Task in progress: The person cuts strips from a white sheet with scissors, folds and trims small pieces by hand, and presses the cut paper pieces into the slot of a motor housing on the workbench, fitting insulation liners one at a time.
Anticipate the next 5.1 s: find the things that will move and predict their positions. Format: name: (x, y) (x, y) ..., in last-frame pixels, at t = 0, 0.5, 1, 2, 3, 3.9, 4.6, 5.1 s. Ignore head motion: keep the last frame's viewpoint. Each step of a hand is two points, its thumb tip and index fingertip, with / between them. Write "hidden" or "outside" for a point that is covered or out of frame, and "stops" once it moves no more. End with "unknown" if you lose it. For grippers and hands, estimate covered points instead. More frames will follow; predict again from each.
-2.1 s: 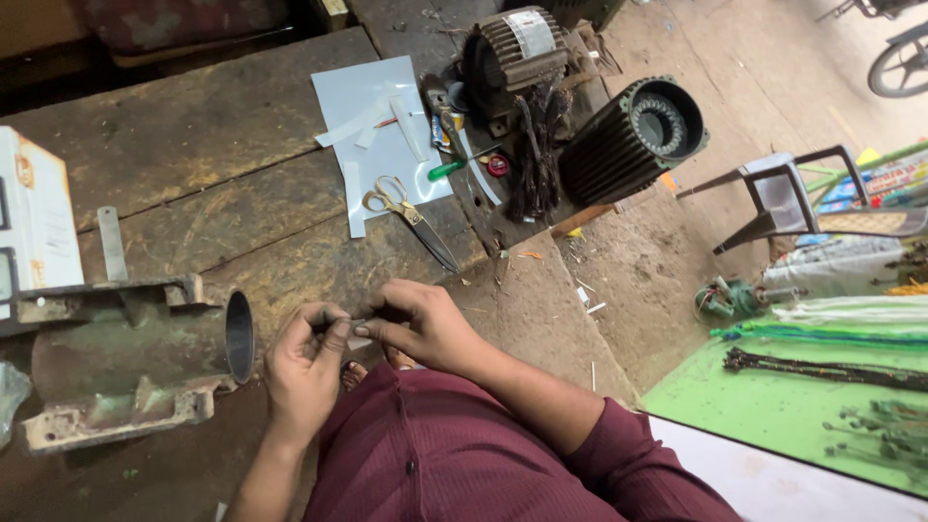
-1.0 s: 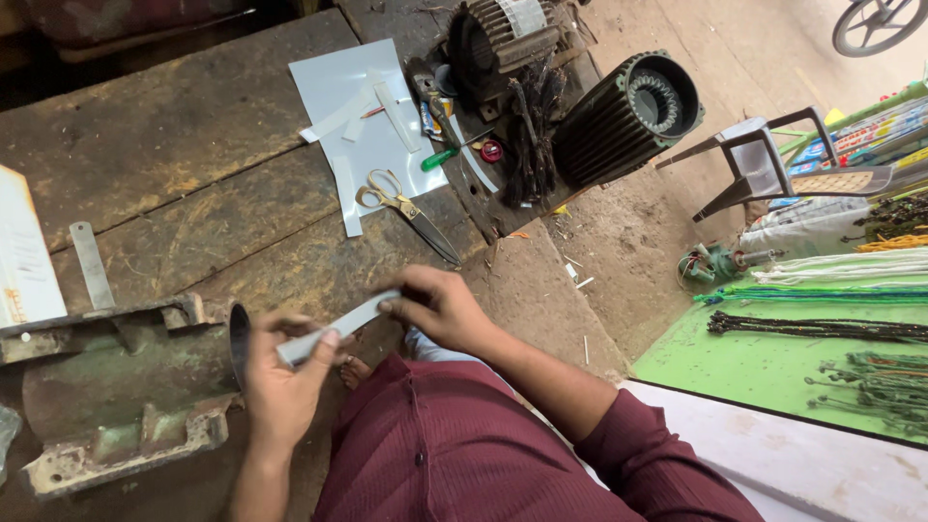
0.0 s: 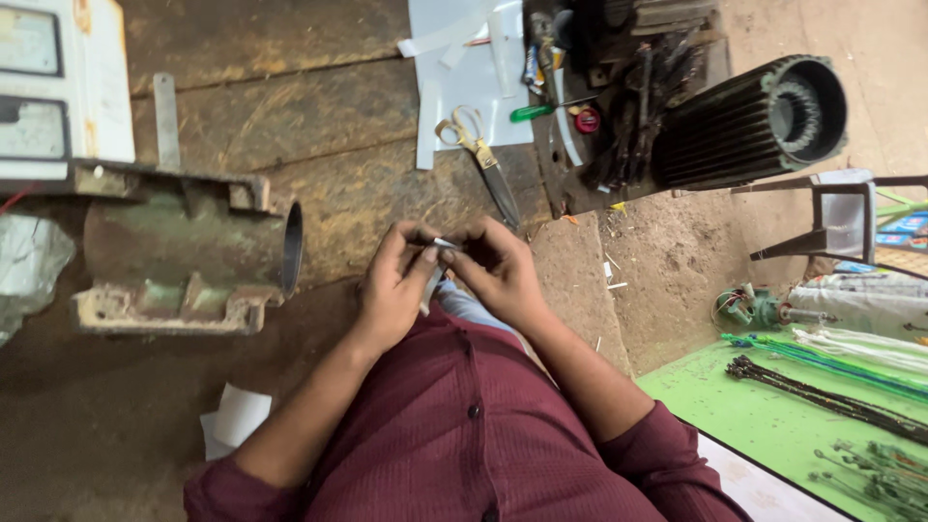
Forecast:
gold-handled scissors: (484, 157) (484, 157) (477, 155) (468, 186) (507, 201) (466, 181) (468, 199) (494, 155)
white insulation strip: (435, 268) (446, 255) (393, 189) (399, 185) (458, 198) (397, 186) (404, 178) (408, 194)
left hand: (437, 251)/(438, 238) (446, 240)/(440, 233) (435, 229)/(435, 207) (444, 217)/(446, 198) (458, 199)/(449, 191) (437, 222)/(438, 185) (439, 225)/(444, 196) (466, 206)/(472, 197)
right hand: (452, 255)/(456, 246) (461, 249)/(465, 240) (463, 164)/(476, 137) (453, 182)/(447, 169) (466, 200)/(481, 203) (435, 183)/(444, 170) (448, 200)/(455, 186) (497, 154)/(507, 124)

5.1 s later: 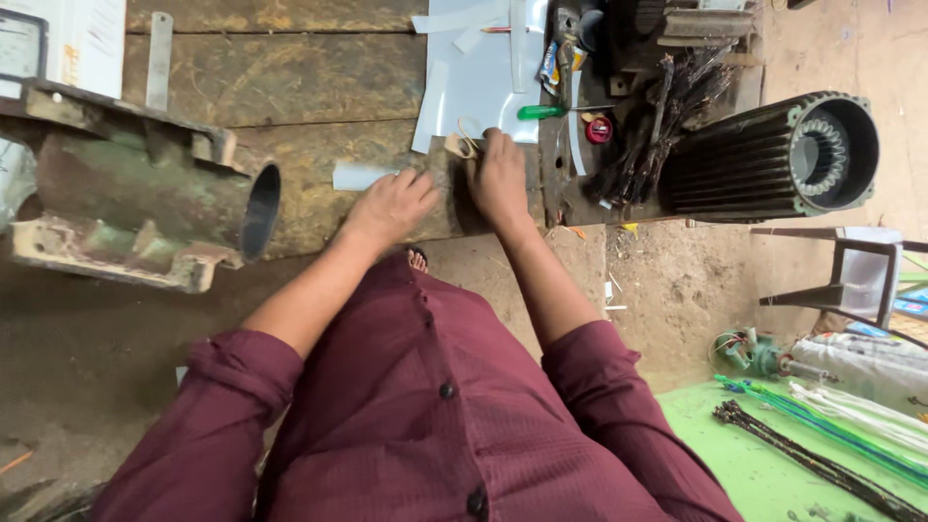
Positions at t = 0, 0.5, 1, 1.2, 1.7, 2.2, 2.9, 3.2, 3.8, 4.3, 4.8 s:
gold-handled scissors: (473, 151) (504, 151) stops
white insulation strip: (365, 177) (389, 178) (309, 191) (289, 199) (284, 211) (279, 223) (277, 256) (298, 223) (281, 248) (280, 236) (279, 225)
left hand: (427, 199)/(435, 191) (372, 175)/(370, 169) (185, 226)/(175, 209) (171, 265)/(160, 253) (133, 313)/(121, 307) (123, 317)/(111, 309) (163, 297)/(156, 295) (205, 298)/(203, 300) (250, 272)/(267, 279) (208, 316)/(222, 309) (192, 320)/(207, 314)
right hand: (466, 148)/(480, 119) (400, 206)/(397, 160) (305, 199)/(303, 178) (281, 202)/(281, 187) (271, 227)/(273, 214) (278, 232)/(287, 213) (252, 234)/(258, 220) (311, 231)/(298, 215) (291, 264)/(282, 233) (266, 229)/(264, 214) (278, 235)/(283, 218)

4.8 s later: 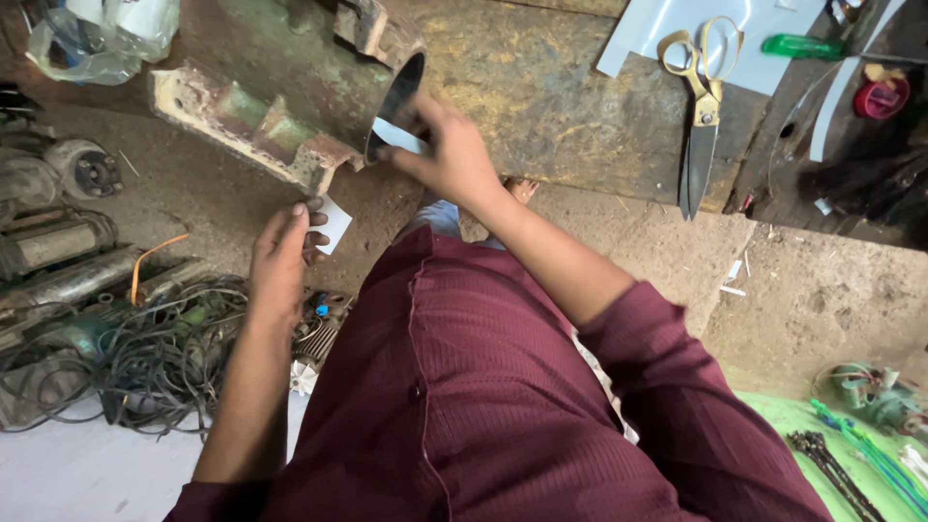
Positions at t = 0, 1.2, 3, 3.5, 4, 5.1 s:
rusty motor housing with mounting feet: (290, 70) (285, 70) hidden outside stops
white insulation strip: (625, 36) (625, 36) (637, 147) (510, 197) (438, 192) (284, 183)
left hand: (300, 212)/(316, 206) (132, 6)/outside unknown
right hand: (397, 149)/(406, 131) (380, 135)/(386, 122) (693, 135)/(703, 121) (534, 206)/(538, 191) (480, 161)/(491, 150) (414, 185)/(418, 176)

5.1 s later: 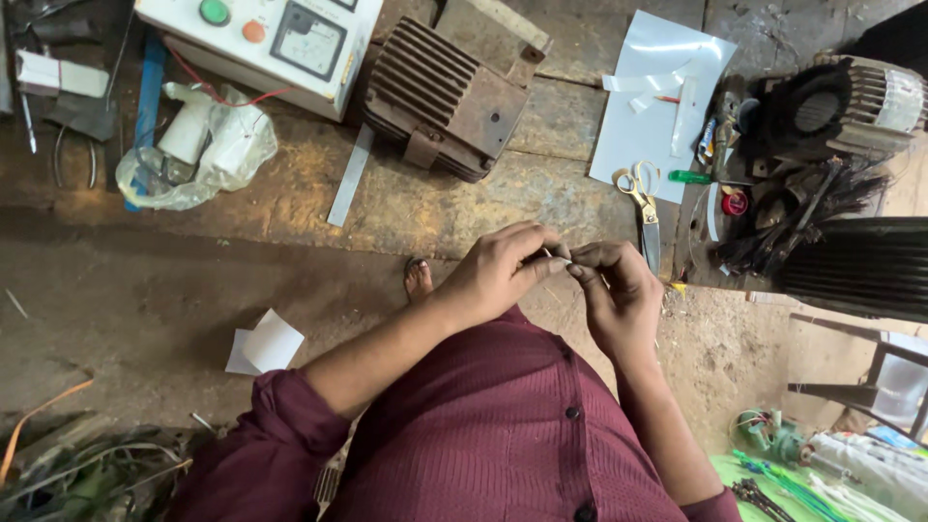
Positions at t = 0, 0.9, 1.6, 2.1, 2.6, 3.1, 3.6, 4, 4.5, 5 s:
gold-handled scissors: (647, 212) (647, 212) (647, 212) (647, 212) (643, 194) (591, 218) (578, 225) (600, 221) (647, 244) (607, 221)
white insulation strip: (560, 260) (593, 268) (575, 249) (549, 260) (531, 184) (540, 194) (542, 189) (578, 202) (613, 242) (539, 187)
left hand: (560, 270)/(557, 242) (567, 248)/(577, 235) (554, 245)/(561, 233) (536, 227)/(533, 224) (583, 213)/(582, 213) (558, 244)/(578, 215) (563, 233)/(577, 212) (575, 227)/(590, 223) (623, 218)/(612, 200) (589, 220)/(589, 218)
right hand: (574, 266)/(579, 259) (612, 278)/(619, 253) (598, 266)/(612, 263) (597, 258)/(602, 254) (638, 206)/(678, 180) (595, 212)/(604, 202) (583, 209)/(585, 198) (591, 200)/(591, 217) (625, 223)/(633, 220) (604, 207)/(617, 201)

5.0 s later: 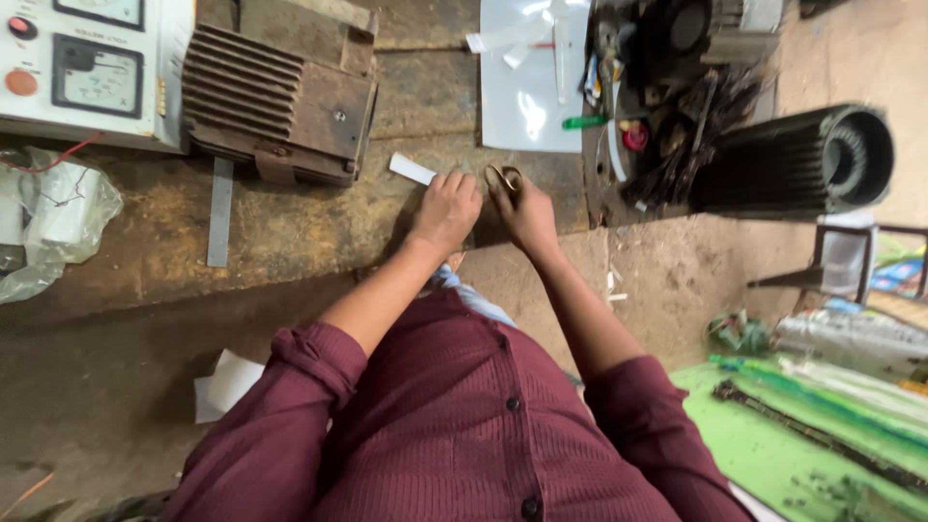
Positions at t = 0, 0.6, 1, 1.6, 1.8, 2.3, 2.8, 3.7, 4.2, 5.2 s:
gold-handled scissors: (508, 186) (486, 215) (509, 171) (540, 174) stops
white insulation strip: (416, 171) (426, 181) (411, 193) (454, 180) (421, 138) (413, 133) (405, 128) hidden hidden hidden
left hand: (477, 193)/(476, 191) (461, 224)/(467, 207) (476, 207)/(486, 197) (433, 183)/(426, 172) (393, 206)/(381, 198) (356, 263)/(342, 256) (353, 253)/(340, 247) (240, 84)/(224, 89) (234, 72)/(212, 60) (239, 71)/(206, 62)
right hand: (486, 177)/(500, 166) (479, 198)/(474, 184) (510, 174)/(528, 152) (459, 191)/(458, 160) (417, 145)/(418, 132) (386, 129)/(384, 120) (400, 133)/(410, 127) (383, 141)/(394, 131) (394, 159)/(376, 139) (391, 171)/(369, 142)

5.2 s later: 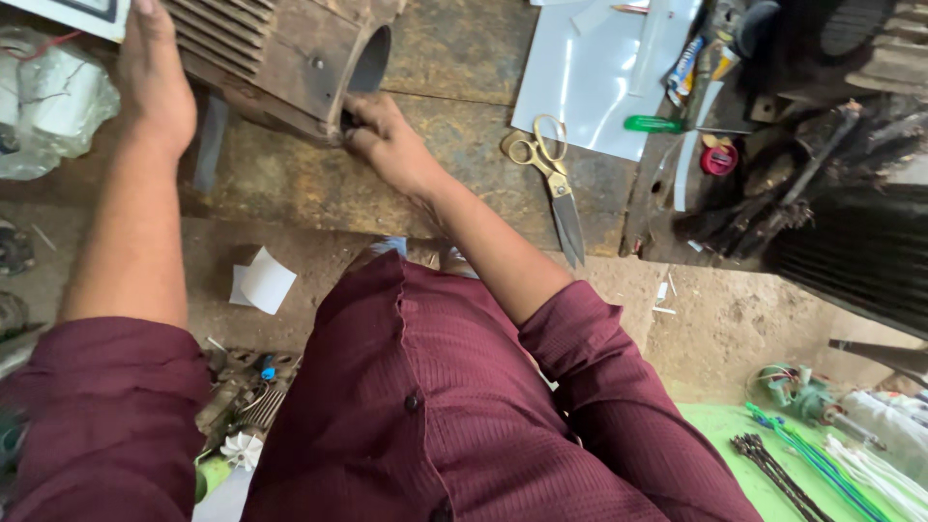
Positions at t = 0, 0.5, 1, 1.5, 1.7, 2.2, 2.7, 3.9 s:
white insulation strip: hidden outside (399, 201) (409, 223) (401, 223) (374, 253) (359, 281) (362, 282)
left hand: outside (182, 44)/(124, 14) (376, 216)/(354, 182) (396, 219)/(405, 205) (393, 219)/(403, 211) (358, 246)/(366, 229) (340, 300)/(340, 278) (359, 273)/(365, 265)
right hand: (356, 139)/(338, 100) (522, 7)/outside (427, 188)/(421, 170) (426, 269)/(425, 243) (410, 269)/(417, 251) (383, 268)/(384, 253) (359, 309)/(367, 303) (360, 317)/(375, 314)

